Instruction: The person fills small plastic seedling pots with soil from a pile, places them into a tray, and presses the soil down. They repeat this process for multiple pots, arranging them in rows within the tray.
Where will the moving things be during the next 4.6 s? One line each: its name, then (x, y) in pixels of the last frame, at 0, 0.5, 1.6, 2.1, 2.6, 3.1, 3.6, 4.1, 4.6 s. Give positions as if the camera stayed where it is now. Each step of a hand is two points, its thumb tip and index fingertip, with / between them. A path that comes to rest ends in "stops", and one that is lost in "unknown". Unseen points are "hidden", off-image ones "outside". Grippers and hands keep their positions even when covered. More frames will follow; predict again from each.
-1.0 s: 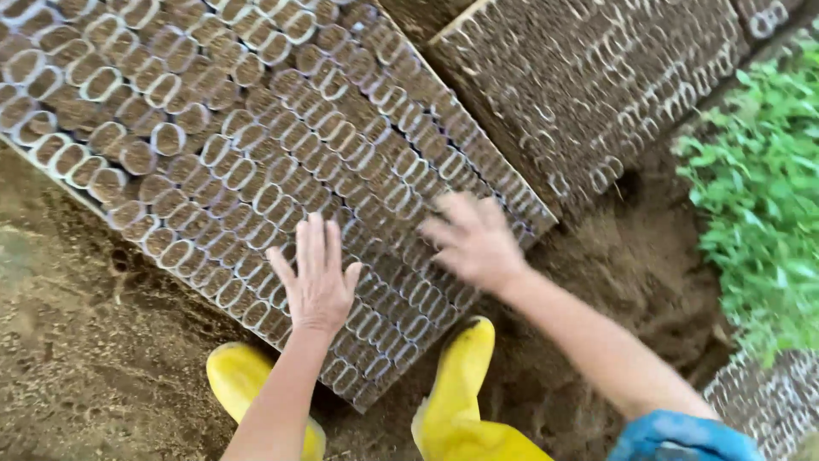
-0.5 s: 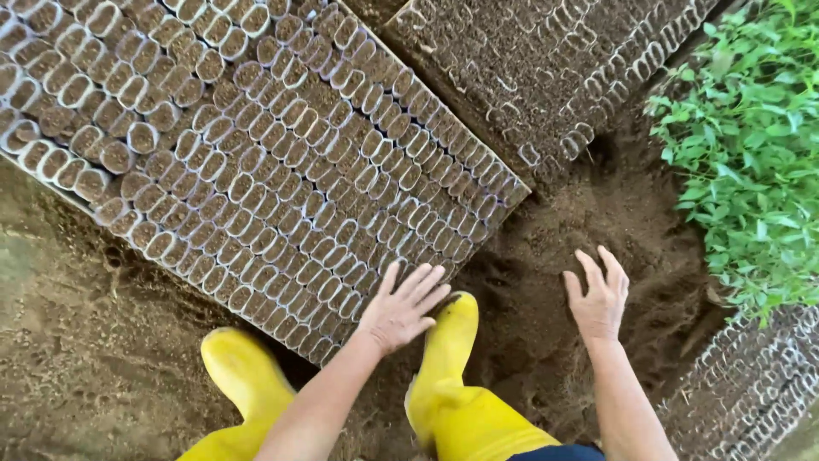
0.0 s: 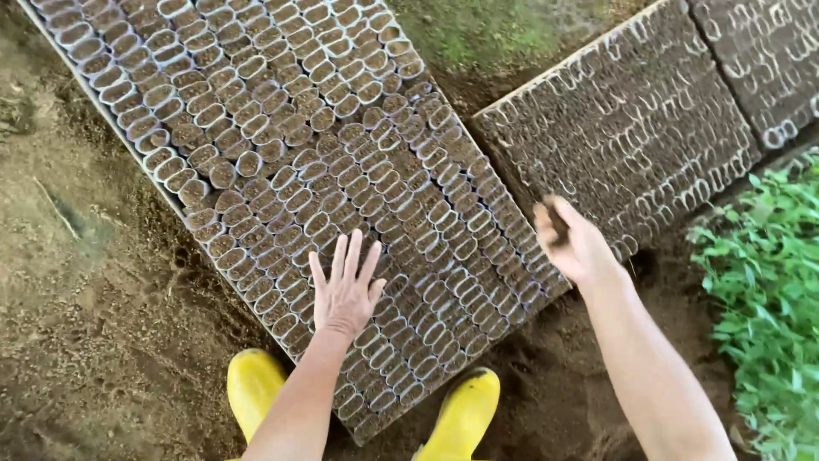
handful of brown soil: (555, 223) (444, 101) (387, 119) hidden hidden hidden hidden hidden hidden
left hand: (383, 279)/(377, 245) (384, 281)/(379, 244) (385, 282)/(382, 244) (368, 275)/(364, 241) (301, 271)/(270, 246) (247, 308)/(228, 289) (260, 308)/(242, 290) (277, 299)/(236, 292) (383, 385)/(364, 344)
right hand: (559, 204)/(550, 204) (446, 87)/(440, 83) (355, 185)/(342, 152) (385, 137)/(387, 109) (418, 231)/(413, 207) (336, 375)/(321, 351) (223, 292)/(198, 262) (495, 251)/(505, 227) (384, 423)/(386, 385)

